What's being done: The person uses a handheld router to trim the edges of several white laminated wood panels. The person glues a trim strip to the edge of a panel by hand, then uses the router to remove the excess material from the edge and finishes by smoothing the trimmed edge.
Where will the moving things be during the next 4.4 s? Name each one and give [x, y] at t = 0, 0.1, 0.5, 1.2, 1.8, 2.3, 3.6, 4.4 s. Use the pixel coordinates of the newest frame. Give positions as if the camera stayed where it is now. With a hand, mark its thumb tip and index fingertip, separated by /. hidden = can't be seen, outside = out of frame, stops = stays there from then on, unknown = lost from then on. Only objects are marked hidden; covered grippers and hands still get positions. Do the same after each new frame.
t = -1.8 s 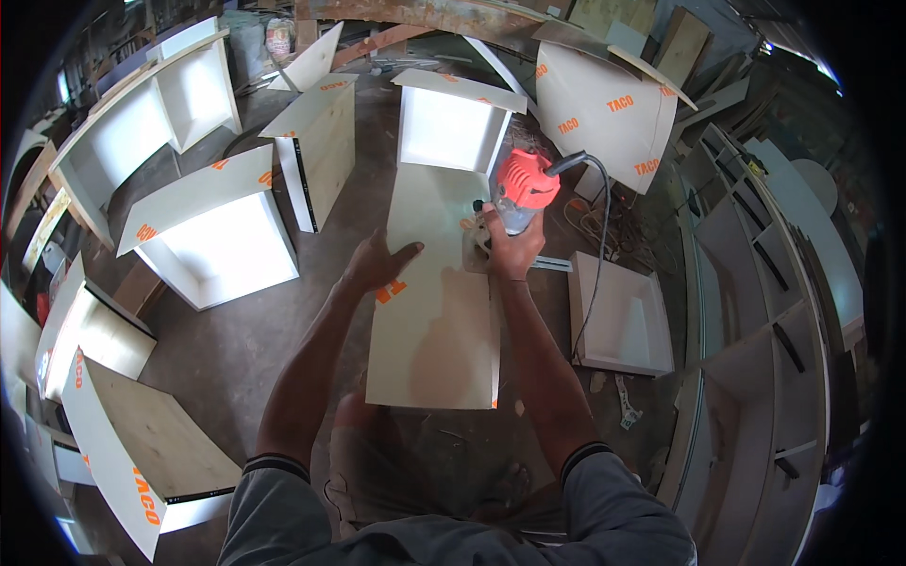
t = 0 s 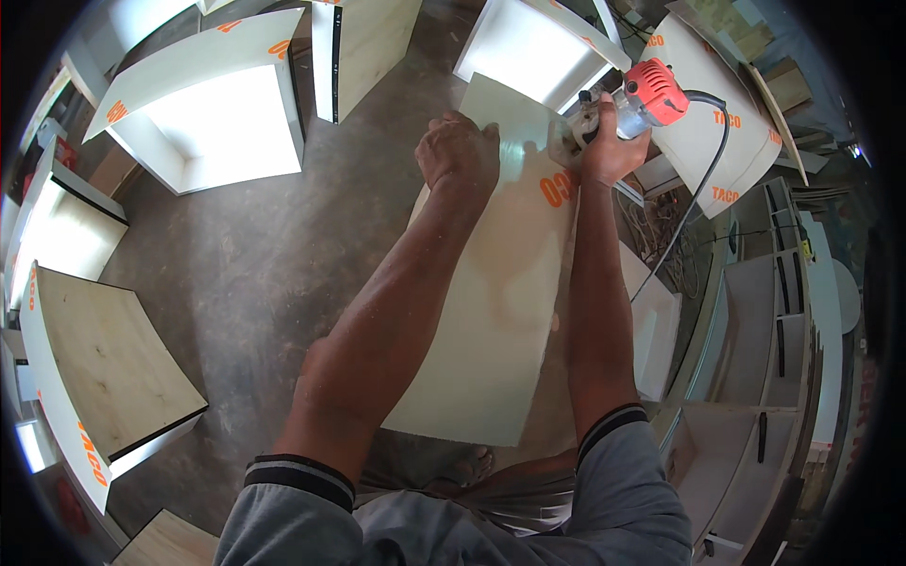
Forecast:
red handheld trim router: [637, 105] [634, 99] [632, 91] [629, 82] [705, 206] [734, 368] [670, 416] [683, 379]
white drawer with laminated front panel: [488, 262] [488, 262] [485, 261] [481, 260] [479, 252] [451, 219] [473, 260] [461, 260]
left hand: [491, 124]/[454, 125] [490, 126]/[453, 126] [493, 125]/[453, 129] [491, 127]/[452, 130] [502, 120]/[462, 121] [552, 174]/[520, 147] [597, 260]/[557, 227] [594, 260]/[560, 226]
right hand: [601, 93]/[628, 101] [603, 86]/[625, 93] [601, 77]/[625, 83] [599, 69]/[622, 76] [684, 184]/[699, 186] [721, 360]/[728, 356] [637, 410]/[659, 391] [656, 371]/[669, 356]

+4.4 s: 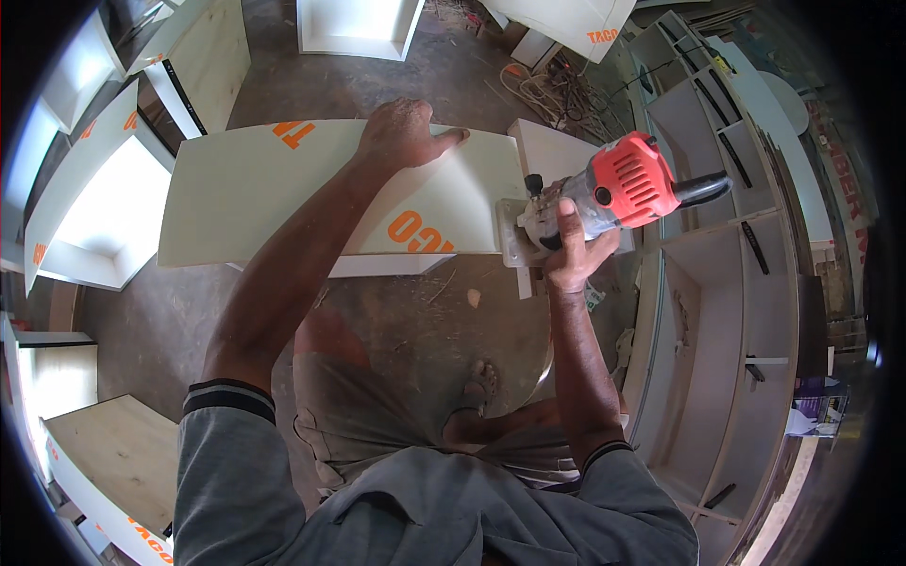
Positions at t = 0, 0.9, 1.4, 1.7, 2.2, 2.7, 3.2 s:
red handheld trim router: [602, 197] [586, 121] [577, 98] [574, 91] [572, 85] [581, 92] [692, 257]
white drawer with laminated front panel: [344, 198] [343, 194] [341, 194] [341, 195] [340, 195] [350, 198] [393, 184]
left hand: [461, 136]/[419, 124] [465, 132]/[420, 124] [465, 130]/[419, 124] [465, 133]/[420, 126] [461, 136]/[422, 124] [463, 140]/[416, 133] [511, 206]/[477, 178]
right hand: [564, 200]/[577, 183] [550, 118]/[569, 115] [543, 94]/[565, 89] [540, 85]/[564, 81] [533, 81]/[562, 74] [549, 92]/[575, 88] [675, 242]/[682, 237]

